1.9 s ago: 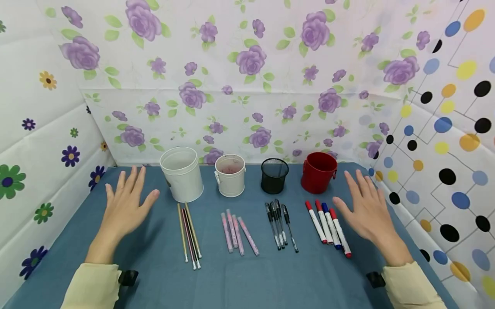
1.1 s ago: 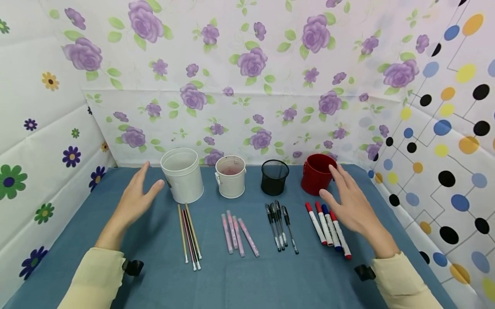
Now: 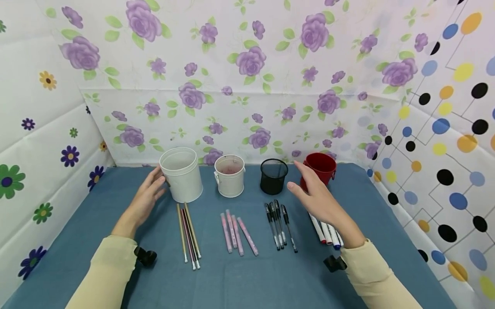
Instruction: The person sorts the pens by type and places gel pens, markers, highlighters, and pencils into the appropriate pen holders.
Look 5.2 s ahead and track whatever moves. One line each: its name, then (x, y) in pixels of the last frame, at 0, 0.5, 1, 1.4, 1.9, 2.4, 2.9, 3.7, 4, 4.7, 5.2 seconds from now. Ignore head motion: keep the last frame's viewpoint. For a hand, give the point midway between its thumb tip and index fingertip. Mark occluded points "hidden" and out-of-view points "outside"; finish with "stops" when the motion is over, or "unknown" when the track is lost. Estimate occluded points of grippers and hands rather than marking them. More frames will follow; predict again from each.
right hand: (287, 173) (266, 175) (257, 175) (245, 178) (226, 192) (203, 208) (186, 224) (182, 232) (181, 235) (180, 232) (186, 228)

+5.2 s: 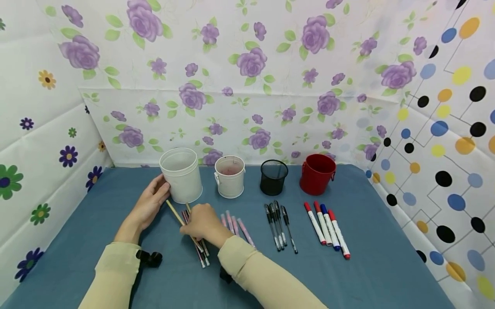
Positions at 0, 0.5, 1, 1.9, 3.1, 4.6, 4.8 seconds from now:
tan wooden pencil: (185, 226) (200, 206) (213, 185) (206, 135) (183, 132) (180, 159) (180, 159)
right hand: (186, 229) (200, 210) (211, 191) (205, 143) (182, 140) (188, 149) (190, 154)

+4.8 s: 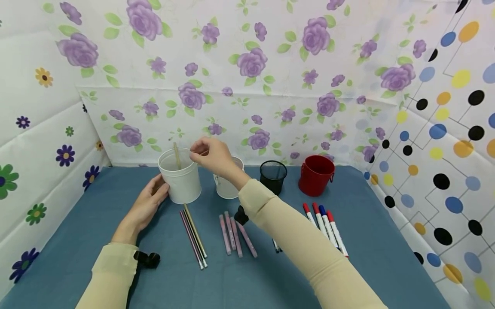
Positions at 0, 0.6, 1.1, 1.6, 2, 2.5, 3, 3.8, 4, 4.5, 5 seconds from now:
red striped pencil: (191, 240) (191, 240) (191, 240) (191, 240) (191, 240) (190, 241) (189, 243) (194, 230) (197, 226) (206, 208) (214, 181)
right hand: (190, 154) (196, 178) (197, 199) (188, 223) (187, 228) (189, 235) (188, 238) (191, 227) (195, 222) (204, 203) (211, 180)

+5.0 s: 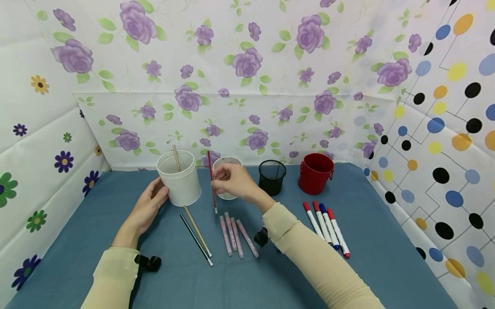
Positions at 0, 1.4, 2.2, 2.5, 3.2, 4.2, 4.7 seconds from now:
red striped pencil: (213, 182) (201, 134) (188, 130) (183, 136) (180, 148) (183, 161) (183, 161)
right hand: (210, 181) (200, 136) (186, 132) (183, 137) (179, 151) (185, 152) (196, 159)

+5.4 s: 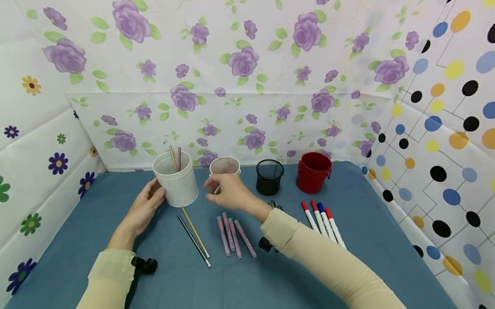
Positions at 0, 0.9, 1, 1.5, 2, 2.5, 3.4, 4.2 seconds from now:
right hand: (204, 193) (197, 224) (196, 226) (190, 233) (191, 234) (189, 237) (184, 240) (192, 228)

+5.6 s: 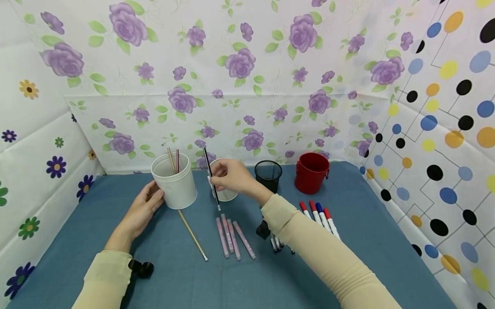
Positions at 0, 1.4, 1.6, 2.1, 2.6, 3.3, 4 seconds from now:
black striped pencil: (212, 179) (195, 140) (192, 137) (181, 132) (177, 137) (175, 149) (179, 162)
right hand: (209, 177) (195, 141) (191, 137) (181, 133) (177, 137) (175, 151) (183, 153)

